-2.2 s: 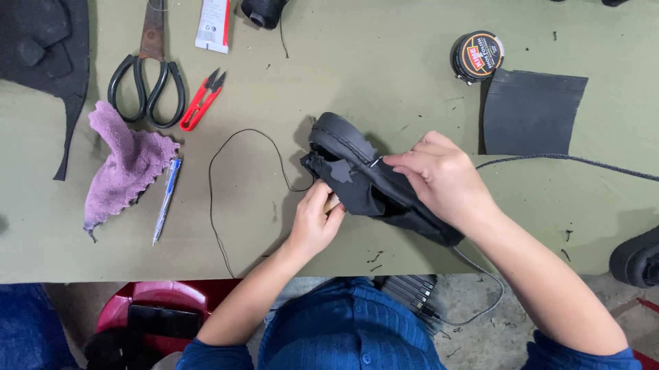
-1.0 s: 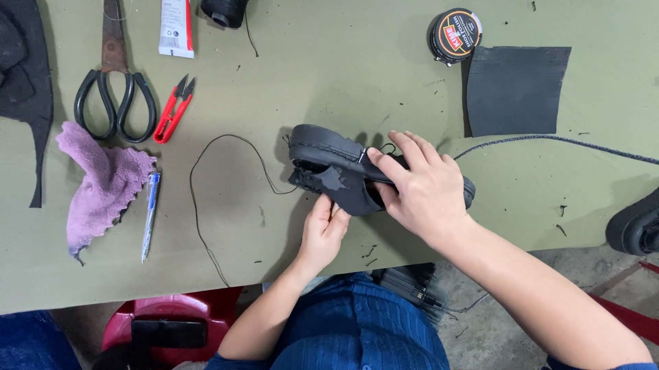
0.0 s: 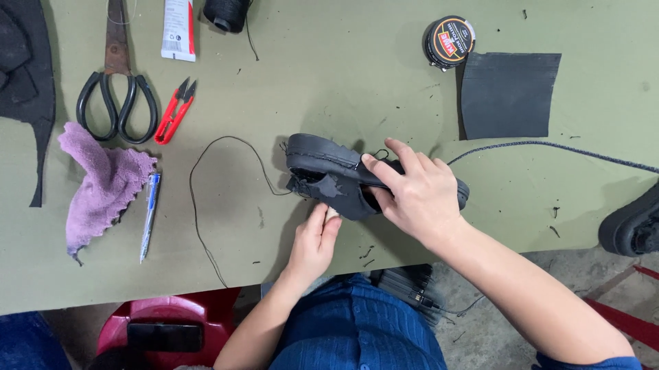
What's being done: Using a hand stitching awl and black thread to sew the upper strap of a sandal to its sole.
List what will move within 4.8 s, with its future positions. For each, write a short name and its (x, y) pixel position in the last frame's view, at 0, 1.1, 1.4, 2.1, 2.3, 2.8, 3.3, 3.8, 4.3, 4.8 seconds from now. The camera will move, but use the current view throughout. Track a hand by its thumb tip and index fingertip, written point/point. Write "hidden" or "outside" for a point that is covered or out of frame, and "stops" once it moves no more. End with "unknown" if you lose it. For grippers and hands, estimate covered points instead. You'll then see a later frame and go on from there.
black sandal: (358, 181) (365, 179) (361, 177) (371, 177) (370, 178) (372, 177) (372, 177) (378, 180) (374, 184) (350, 193)
wooden-handled stitching awl: (331, 214) (321, 217) (326, 201) (333, 188) (333, 186) (335, 186) (299, 180) (261, 175) (280, 144) (251, 136)
length of black thread: (204, 151) (204, 151) (204, 151) (204, 151) (204, 151) (206, 152) (171, 229) (290, 220) (297, 221) (295, 230)
left hand: (334, 222)/(332, 211) (320, 229)/(319, 214) (330, 211)/(321, 194) (337, 198)/(325, 183) (334, 196)/(325, 180) (336, 194)/(332, 179) (15, 322)/outside (293, 173)/(279, 141) (303, 147)/(308, 142) (286, 146)/(294, 128)
right hand: (376, 183)/(368, 163) (390, 173)/(381, 154) (363, 177)/(382, 135) (370, 160)/(370, 149) (373, 153)/(371, 149) (374, 150)/(373, 148) (376, 152)/(373, 148) (403, 187)/(407, 162) (390, 218)/(400, 163) (387, 208)/(392, 155)

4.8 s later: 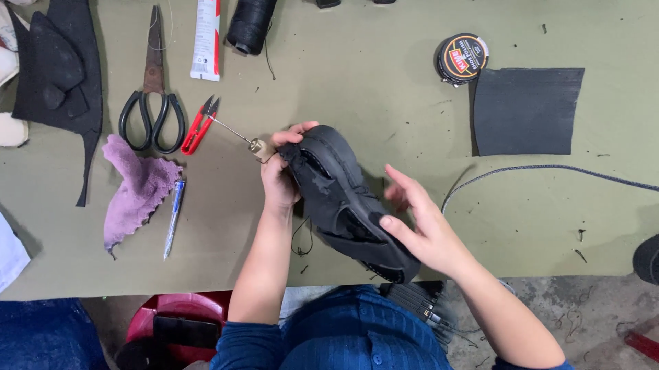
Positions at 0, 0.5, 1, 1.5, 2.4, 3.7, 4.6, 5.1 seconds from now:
black sandal: (348, 203) (347, 199) (348, 204) (351, 211) (347, 216) (357, 202) (340, 200) (329, 214)
wooden-handled stitching awl: (258, 148) (257, 144) (262, 154) (266, 164) (256, 165) (296, 233) (261, 222) (286, 216)
length of black thread: (303, 236) (301, 236) (302, 237) (300, 237) (436, 229) (278, 208) (273, 190) (262, 223)
left hand: (291, 157)/(298, 140) (290, 156)/(296, 138) (313, 166)/(300, 132) (306, 183)/(318, 156) (288, 181)/(297, 174) (317, 234)/(304, 201) (298, 214)/(299, 223) (301, 203)/(298, 213)
right hand: (382, 220)/(390, 168) (363, 193)/(365, 182) (373, 195)/(376, 207) (379, 204)/(382, 219) (555, 251)/(553, 265) (369, 222)/(382, 178) (356, 222)/(362, 188) (343, 209)/(358, 212)

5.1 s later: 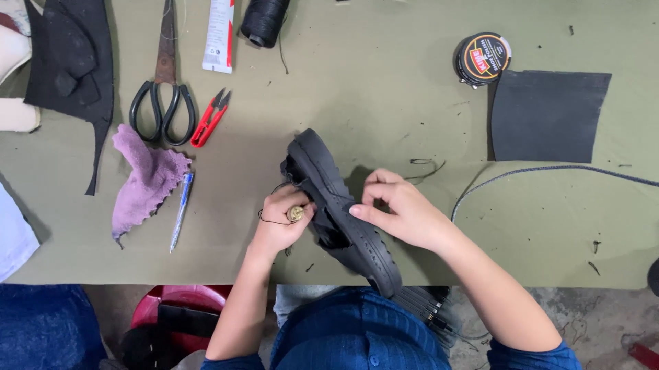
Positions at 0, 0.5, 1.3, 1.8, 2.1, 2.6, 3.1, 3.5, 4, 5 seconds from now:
black sandal: (340, 214) (331, 211) (329, 207) (320, 209) (326, 217) (333, 229) (335, 231) (335, 231) (324, 232) (325, 230)
wooden-handled stitching awl: (295, 214) (300, 207) (305, 199) (206, 185) (260, 150) (255, 163) stops
length of black thread: (270, 218) (269, 202) (268, 198) (253, 204) (228, 180) (222, 169) stops
left hand: (312, 201)/(308, 211) (303, 206)/(305, 206) (294, 200)/(300, 200) (230, 172)/(224, 151) (287, 150)/(306, 127) (278, 167)/(302, 143) (278, 168)/(302, 144) (278, 169)/(301, 145) (272, 174)/(297, 152) (272, 171)/(298, 146)
right hand: (355, 210)/(370, 213) (341, 245)/(369, 251) (341, 254)/(370, 258) (333, 271)/(362, 278) (341, 280)/(368, 287) (416, 268)/(420, 280) (392, 293)/(411, 302) (397, 307)/(411, 313) (379, 331)/(398, 328) (370, 329)/(384, 326)

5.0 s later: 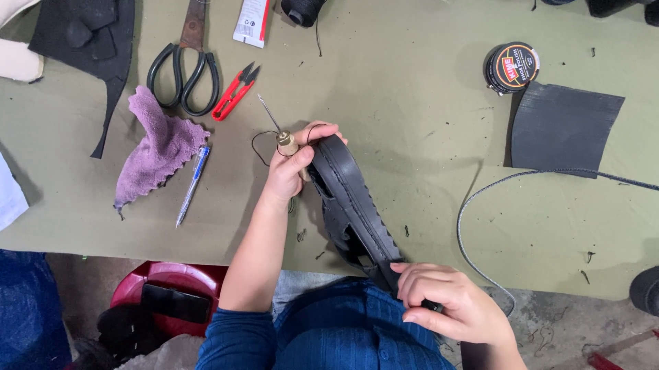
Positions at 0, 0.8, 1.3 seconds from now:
black sandal: (356, 216) (372, 203) (389, 177)
wooden-handled stitching awl: (286, 143) (294, 131) (259, 140)
length of black thread: (258, 145) (260, 142) (289, 192)
left hand: (310, 150)/(335, 129) (320, 134)/(332, 120) (288, 131)/(285, 107)
right hand: (407, 316)/(416, 314) (470, 245)/(466, 258) (431, 238)/(428, 203)

